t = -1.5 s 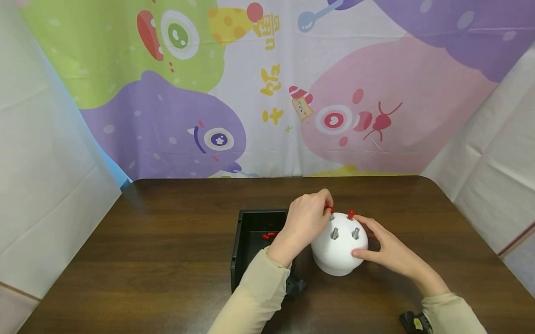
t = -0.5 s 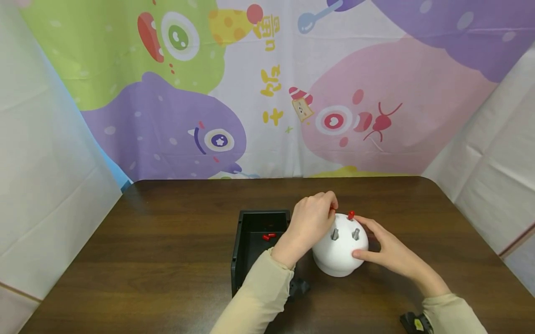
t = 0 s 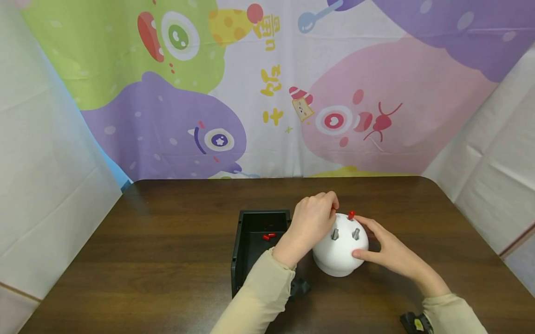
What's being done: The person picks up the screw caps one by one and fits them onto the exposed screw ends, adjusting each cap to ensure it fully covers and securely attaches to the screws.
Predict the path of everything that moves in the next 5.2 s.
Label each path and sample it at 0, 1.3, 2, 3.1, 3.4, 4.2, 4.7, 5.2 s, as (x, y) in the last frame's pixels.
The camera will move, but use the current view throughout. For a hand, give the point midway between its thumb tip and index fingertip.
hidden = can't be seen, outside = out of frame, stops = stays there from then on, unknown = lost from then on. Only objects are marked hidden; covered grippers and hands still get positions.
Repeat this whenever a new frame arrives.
left hand: (328, 207) (329, 209) (318, 208) (288, 212) (283, 217) (276, 229) (276, 234) (276, 236)

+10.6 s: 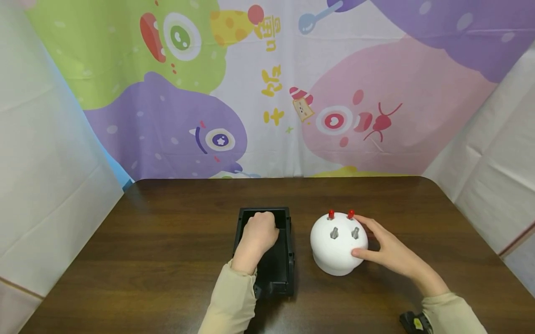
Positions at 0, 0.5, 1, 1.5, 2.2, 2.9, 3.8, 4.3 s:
red screw cap: hidden (288, 218) (306, 217) (327, 224) (335, 224) (350, 226) (355, 224) (357, 227)
left hand: (273, 229) (284, 218) (301, 216) (321, 221) (331, 220) (343, 222) (347, 221) (350, 221)

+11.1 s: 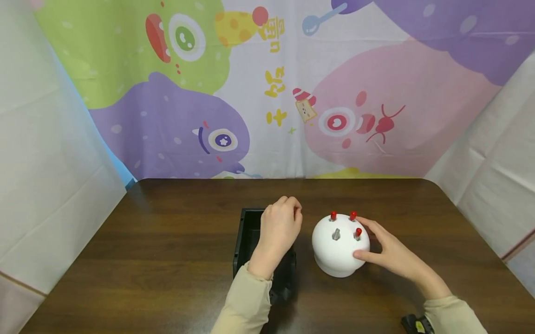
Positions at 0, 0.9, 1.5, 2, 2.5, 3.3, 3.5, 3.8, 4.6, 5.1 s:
left hand: (295, 207) (279, 218) (277, 229) (278, 230) (276, 235) (275, 233) (275, 234) (274, 232) (276, 218) (280, 220)

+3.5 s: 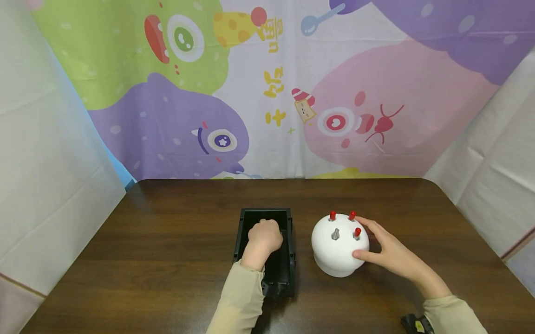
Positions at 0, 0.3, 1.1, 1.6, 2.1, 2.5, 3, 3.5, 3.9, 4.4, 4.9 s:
red screw cap: hidden hidden hidden hidden hidden hidden hidden hidden (320, 223) (327, 225) (332, 227)
left hand: (274, 235) (273, 232) (275, 218) (279, 221) (282, 218) (285, 217) (296, 219) (308, 220) (313, 220) (321, 221) (326, 223)

